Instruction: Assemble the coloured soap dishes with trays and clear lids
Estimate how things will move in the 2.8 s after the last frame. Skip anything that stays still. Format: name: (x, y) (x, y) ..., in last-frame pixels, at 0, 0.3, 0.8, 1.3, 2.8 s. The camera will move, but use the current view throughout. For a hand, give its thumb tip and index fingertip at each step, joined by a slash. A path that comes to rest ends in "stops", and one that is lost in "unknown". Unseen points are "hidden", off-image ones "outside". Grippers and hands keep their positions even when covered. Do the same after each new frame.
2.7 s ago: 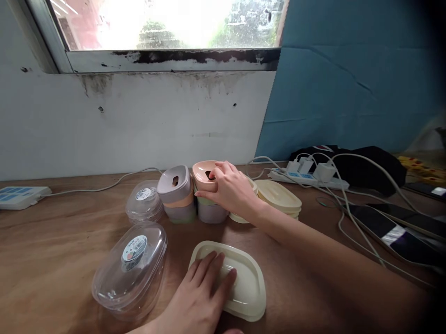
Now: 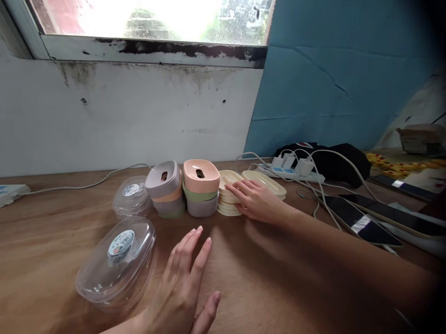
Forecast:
left hand: (207, 282)/(212, 241) (208, 283)/(214, 242) (207, 282)/(213, 241) (121, 285)/(132, 245) (202, 192)/(200, 186)
right hand: (236, 203)/(225, 188) (259, 208)/(273, 181) (257, 205)/(261, 181) (260, 255)/(243, 230) (208, 199)/(212, 170)

